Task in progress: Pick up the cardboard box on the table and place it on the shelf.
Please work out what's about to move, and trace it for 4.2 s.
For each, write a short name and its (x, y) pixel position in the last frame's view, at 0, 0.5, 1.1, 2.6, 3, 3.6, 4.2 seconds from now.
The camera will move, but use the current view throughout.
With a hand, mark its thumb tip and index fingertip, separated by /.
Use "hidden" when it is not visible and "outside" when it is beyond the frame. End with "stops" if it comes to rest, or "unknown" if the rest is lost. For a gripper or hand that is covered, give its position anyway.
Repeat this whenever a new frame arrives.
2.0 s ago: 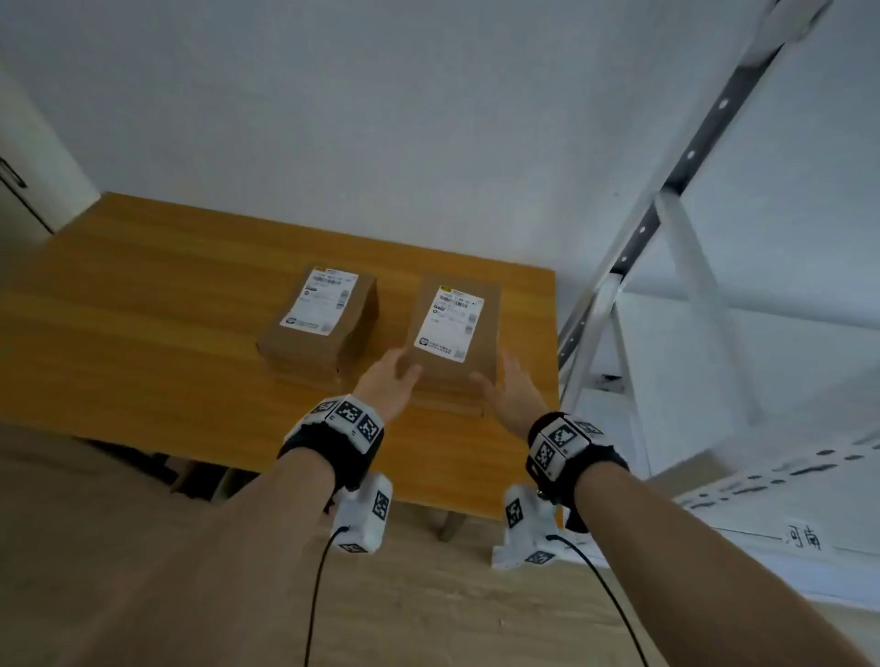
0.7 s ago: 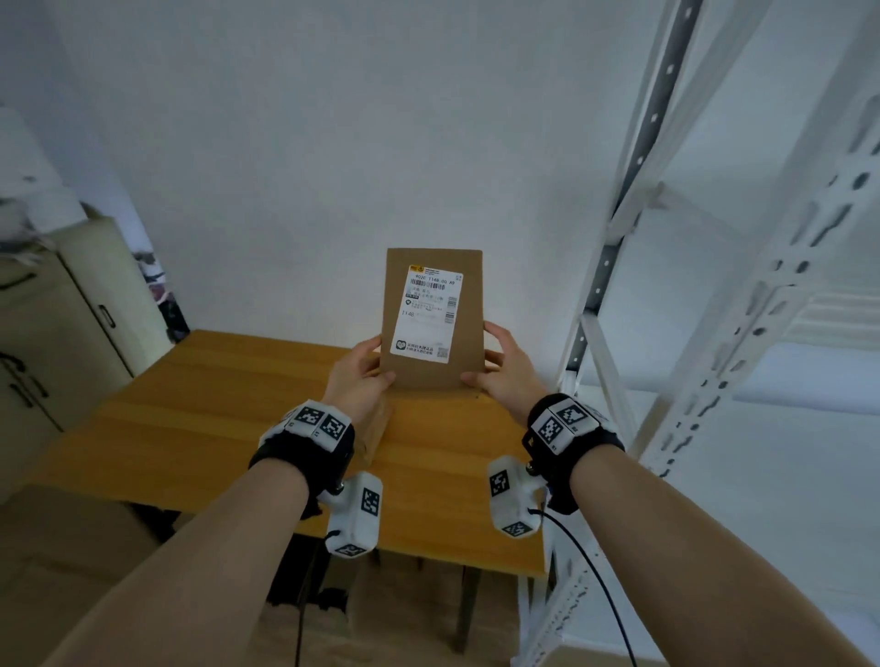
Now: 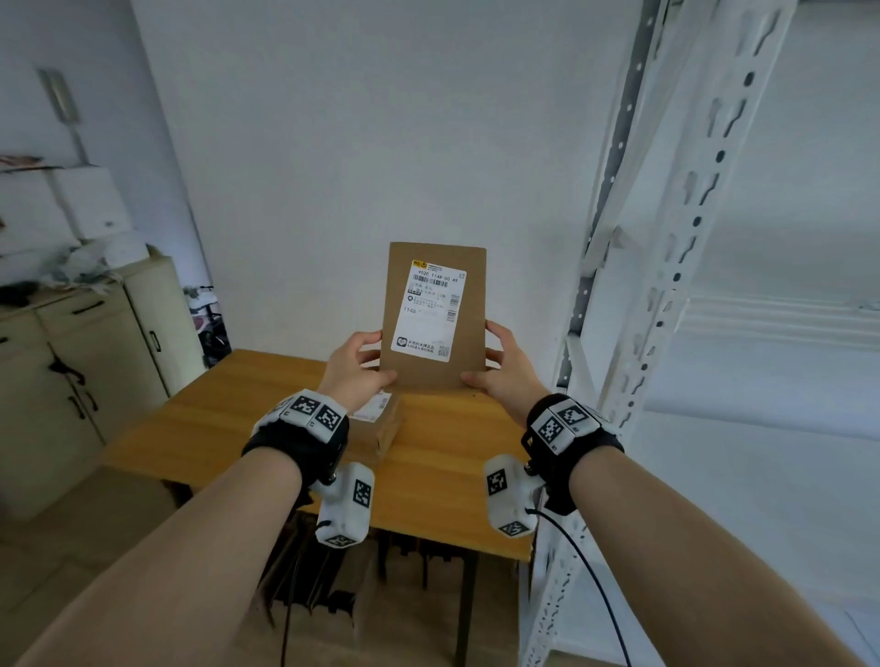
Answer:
brown cardboard box with white label: (433, 316) (492, 391) (795, 451) (802, 232) (799, 240) (801, 233) (801, 233)
left hand: (398, 378)/(384, 338) (471, 526)/(444, 446) outside/(844, 551) (836, 187)/(808, 195) (833, 191)/(807, 200) (865, 237)/(827, 225) (864, 535)/(817, 498)
right hand: (459, 381)/(482, 324) (561, 512)/(577, 418) outside outside outside outside outside

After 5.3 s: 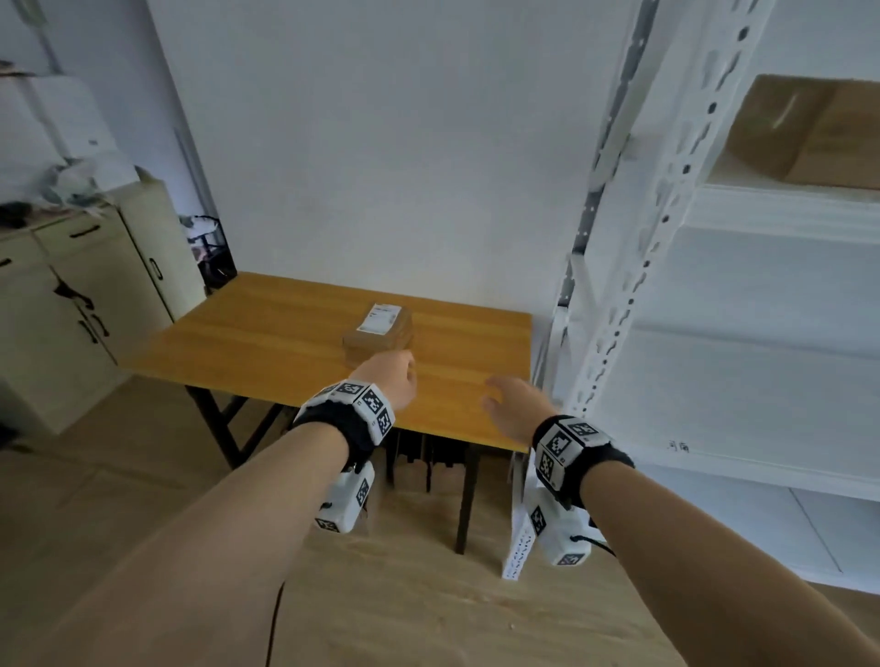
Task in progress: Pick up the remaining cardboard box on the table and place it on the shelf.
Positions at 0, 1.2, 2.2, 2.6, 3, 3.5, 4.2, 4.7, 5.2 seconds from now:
brown cardboard box with white label: (378, 334) (374, 325) (375, 264) (379, 239) (387, 246) (472, 343) outside (858, 439) (727, 357)
left hand: (413, 370)/(415, 364) (355, 331)/(352, 330) (351, 285)/(346, 274) (351, 265)/(346, 250) (354, 276)/(348, 256) (431, 399)/(414, 355) (818, 652)/(752, 542) (818, 495)/(773, 442) (703, 381)/(679, 362)
right hand: (485, 393)/(487, 378) (378, 337)/(397, 326) (390, 296)/(407, 270) (399, 277)/(413, 244) (408, 288)/(425, 251) (505, 411)/(525, 341) outside outside (765, 395)/(756, 369)

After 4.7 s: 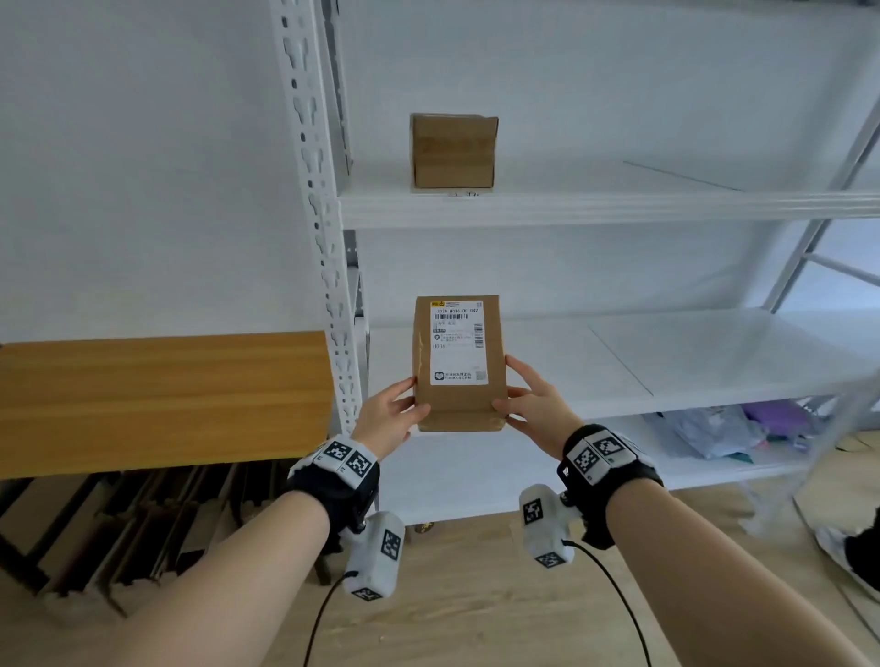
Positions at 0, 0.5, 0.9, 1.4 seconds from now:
brown cardboard box with white label: (459, 362) (449, 329) (440, 348) (441, 358)
left hand: (430, 409)/(416, 379) (430, 351)/(420, 341) (424, 365)/(415, 358) (425, 375)/(417, 369)
right hand: (497, 407)/(501, 359) (473, 352)/(473, 334) (463, 363)/(462, 350) (463, 370)/(463, 361)

